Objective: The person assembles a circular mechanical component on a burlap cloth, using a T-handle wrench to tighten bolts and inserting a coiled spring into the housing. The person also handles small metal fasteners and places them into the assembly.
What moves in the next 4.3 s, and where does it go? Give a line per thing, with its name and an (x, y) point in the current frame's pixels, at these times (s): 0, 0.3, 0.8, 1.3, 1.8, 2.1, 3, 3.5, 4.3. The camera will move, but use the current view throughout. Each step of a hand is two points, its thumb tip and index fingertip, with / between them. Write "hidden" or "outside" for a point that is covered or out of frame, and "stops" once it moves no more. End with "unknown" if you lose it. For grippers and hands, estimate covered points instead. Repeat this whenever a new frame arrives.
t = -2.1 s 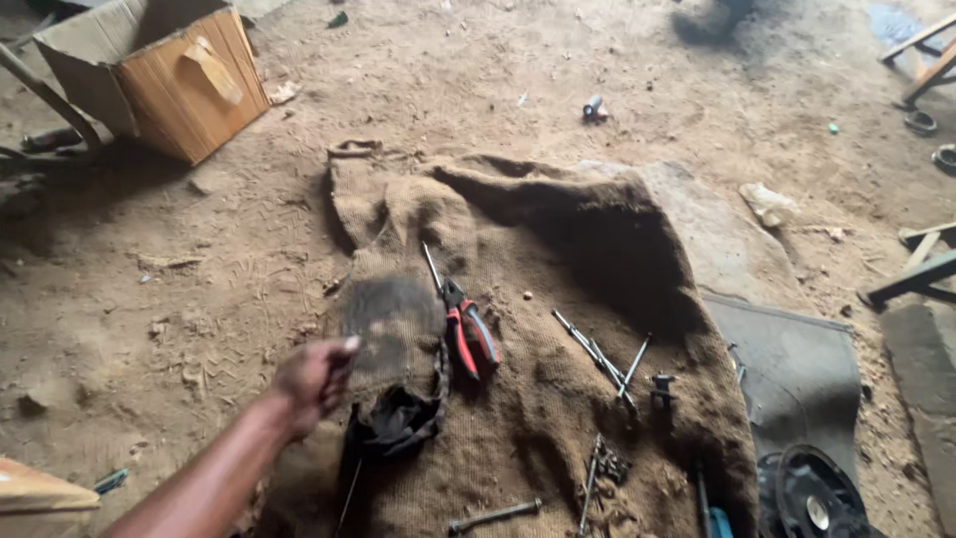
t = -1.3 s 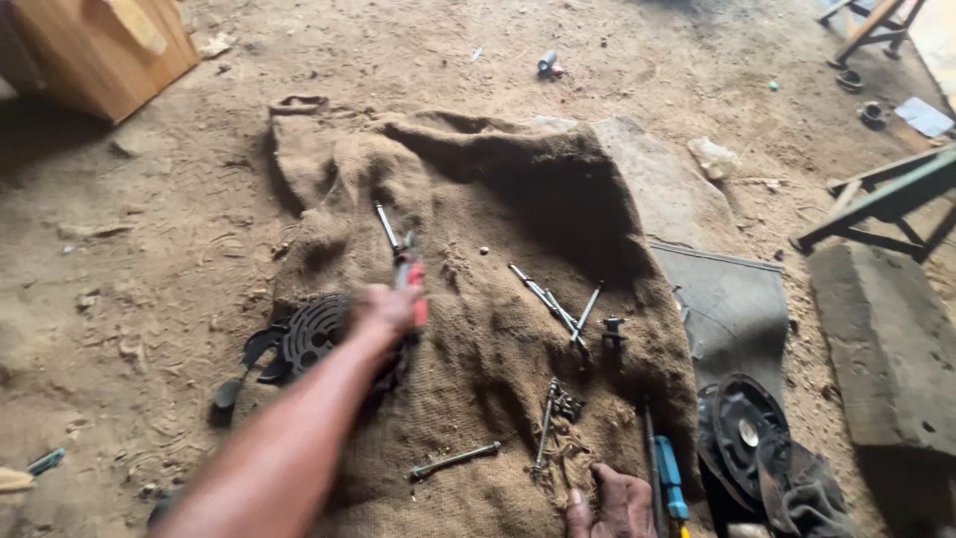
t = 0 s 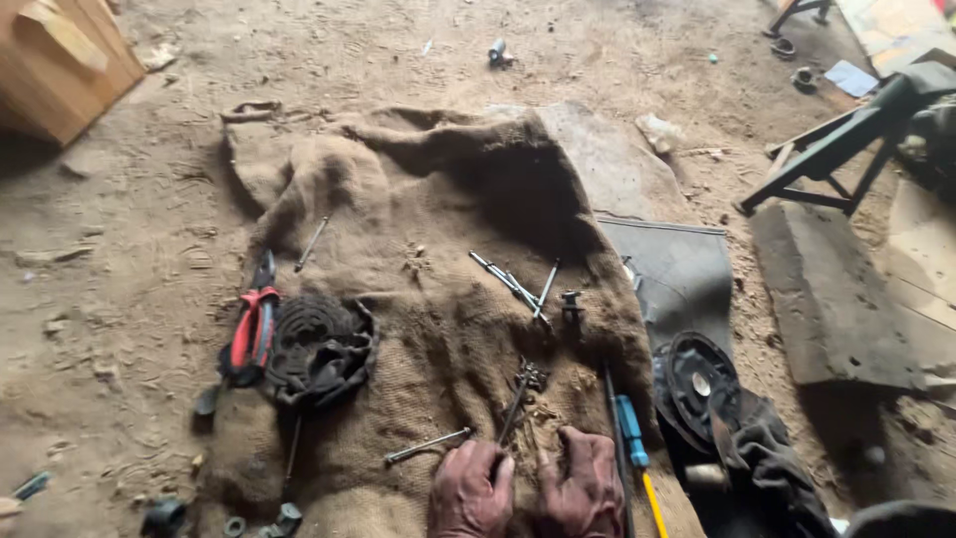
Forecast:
left hand: (506, 461)/(494, 457) (507, 456)/(495, 456) (507, 448)/(492, 452) (505, 452)/(494, 461) (505, 449)/(492, 459) (503, 453)/(488, 451) (505, 449)/(491, 455) (506, 448)/(490, 451) (500, 449)/(492, 423)
right hand: (546, 459)/(566, 432) (563, 435)/(572, 421) (535, 386)/(536, 369) (564, 389)/(575, 387) (584, 368)/(578, 365) (506, 370)/(542, 370) (526, 375)/(537, 358) (527, 358)/(533, 355) (517, 391)/(520, 380)

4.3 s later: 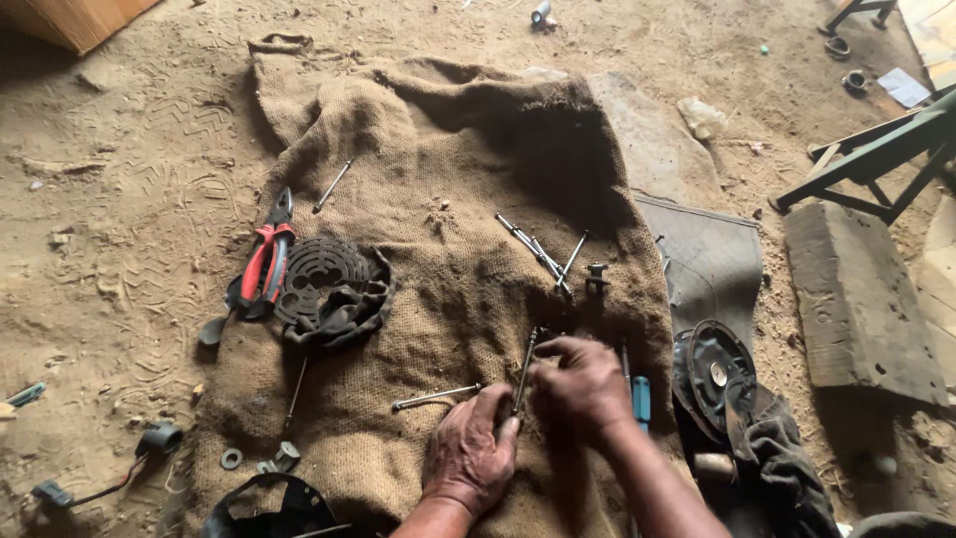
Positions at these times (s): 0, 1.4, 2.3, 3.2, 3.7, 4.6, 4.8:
long steel bolt: (524, 371) (524, 371) (524, 371) (539, 356) (498, 357) (399, 360) (399, 360)
bunch of small metal screws: hidden hidden hidden hidden hidden (602, 348) (583, 363)
left hand: (511, 419)/(505, 391) (498, 415)/(507, 385) (505, 420)/(509, 386) (501, 420)/(507, 389) (508, 435)/(502, 410) (497, 418)/(507, 390) (497, 421)/(506, 391)
right hand: (534, 362)/(537, 352) (561, 338)/(570, 339) (569, 332)/(567, 334) (559, 314)/(561, 321) (431, 336)/(438, 341) (616, 317)/(609, 325) (602, 338)/(588, 342)

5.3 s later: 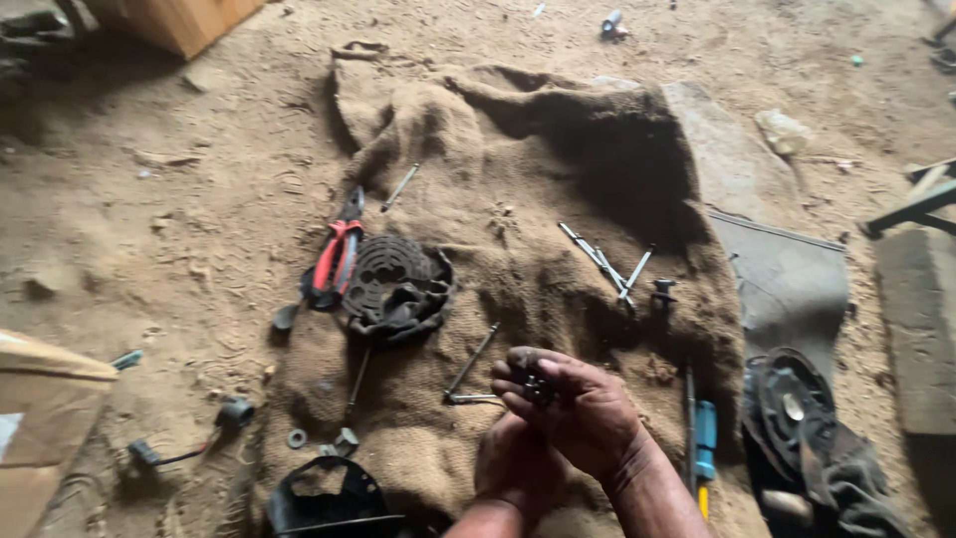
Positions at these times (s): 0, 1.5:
bunch of small metal screws: (538, 389) (479, 394)
left hand: (552, 430)/(554, 421) (569, 434)/(542, 401)
right hand: (553, 356)/(517, 352) (554, 336)/(459, 354)

